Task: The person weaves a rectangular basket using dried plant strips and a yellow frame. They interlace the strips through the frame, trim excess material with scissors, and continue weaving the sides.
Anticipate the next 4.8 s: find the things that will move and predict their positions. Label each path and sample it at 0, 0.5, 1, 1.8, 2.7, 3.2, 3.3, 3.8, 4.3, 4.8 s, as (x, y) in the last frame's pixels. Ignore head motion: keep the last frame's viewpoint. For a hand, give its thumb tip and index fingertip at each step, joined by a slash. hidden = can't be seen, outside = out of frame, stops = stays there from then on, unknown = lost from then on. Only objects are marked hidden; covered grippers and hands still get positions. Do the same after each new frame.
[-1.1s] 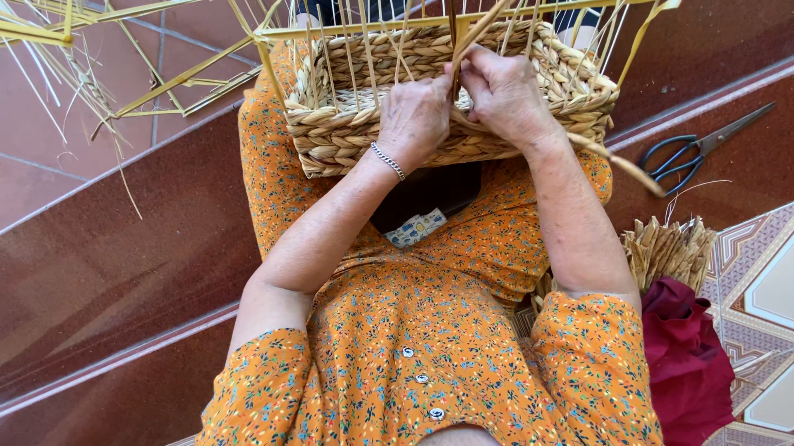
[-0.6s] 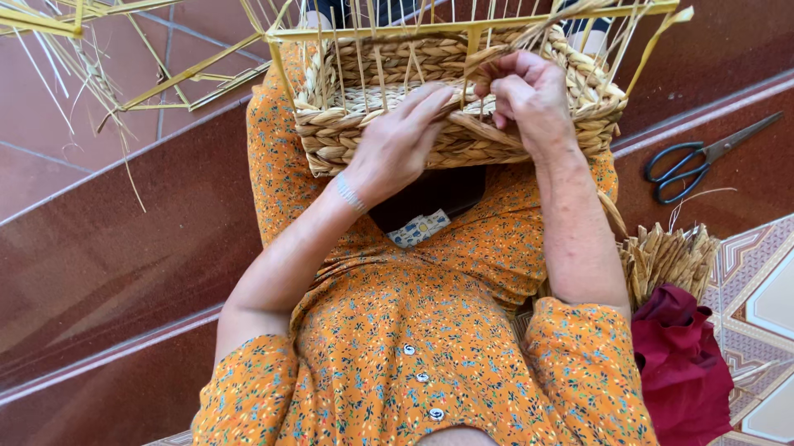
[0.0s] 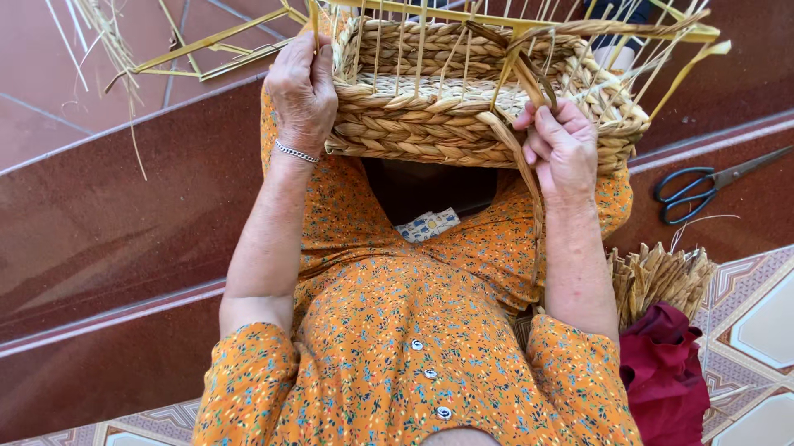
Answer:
woven rectangular basket with yellow frame: (478, 97) (448, 102) (459, 121) (450, 136) (450, 140) (457, 127) (458, 122) (461, 117) stops
thick pale dried plant strip: (528, 180) (528, 180) (528, 180) (525, 247) (545, 245) (550, 232) (517, 241) (530, 242) (586, 157) (618, 135)
long tapered brown plant strip: (527, 74) (523, 100) (547, 131) (597, 229) (570, 174) (561, 159) (632, 175) (640, 175) (651, 186) (669, 197)
golden dried plant strip: hidden hidden hidden hidden (620, 308) (621, 241) (610, 246) (583, 228) (540, 174) (550, 218)
left hand: (325, 43)/(321, 42) (301, 35)/(299, 35) (308, 56)/(291, 13) (417, 124)/(408, 119) (430, 127)/(427, 123) (454, 154)/(473, 142) (449, 157)/(467, 146) (458, 147)/(471, 134) (466, 127)/(494, 47) (497, 145)/(488, 129)
right hand: (542, 106)/(533, 106) (557, 143)/(541, 155) (594, 191)/(569, 180) (689, 286)/(679, 264) (619, 294)/(625, 297) (585, 178)/(589, 180) (519, 149)/(527, 150) (487, 133)/(494, 129) (559, 144)/(565, 137) (558, 102)/(557, 107)

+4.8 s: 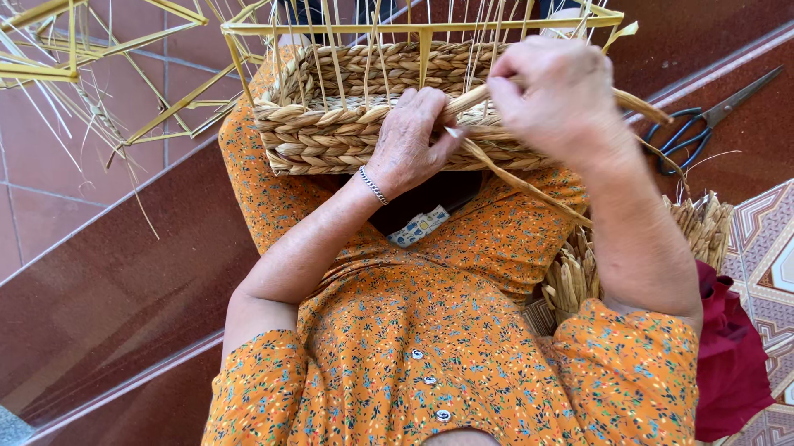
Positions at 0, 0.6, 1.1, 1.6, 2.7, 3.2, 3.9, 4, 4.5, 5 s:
thick pale dried plant strip: (546, 89) (570, 133) (550, 146) (551, 145) (524, 112) (568, 126) (541, 181) (539, 184) (518, 158) (522, 116)
long tapered brown plant strip: (639, 139) (616, 129) (608, 135) (602, 134) (562, 121) (613, 128) (610, 152) (608, 156) (620, 135) (627, 128)
golden dried plant strip: (527, 187) (497, 176) (501, 171) (532, 168) (531, 127) (558, 132) (573, 144) (572, 146) (582, 135) (566, 149)
left hand: (460, 128)/(445, 115) (431, 123)/(431, 119) (435, 100)/(440, 95) (461, 100)/(467, 91) (459, 110)/(461, 99) (443, 125)/(451, 117) (447, 89)/(463, 67) (441, 99)/(451, 93) (470, 117)/(490, 100) (496, 130)/(493, 116)
right hand: (498, 72)/(500, 77) (458, 117)/(490, 116) (471, 164)/(500, 135) (491, 145)/(496, 141) (510, 112)/(520, 100) (477, 121)/(503, 112) (673, 159)/(708, 164) (662, 152)/(693, 150) (509, 159)/(521, 153) (531, 118)/(534, 120)

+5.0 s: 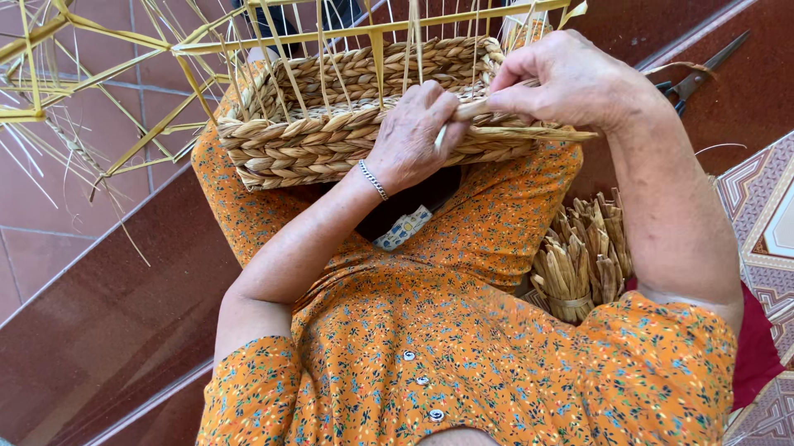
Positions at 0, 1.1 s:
left hand: (463, 121)/(458, 108) (436, 93)/(444, 80)
right hand: (493, 105)/(497, 107) (496, 126)/(501, 120)

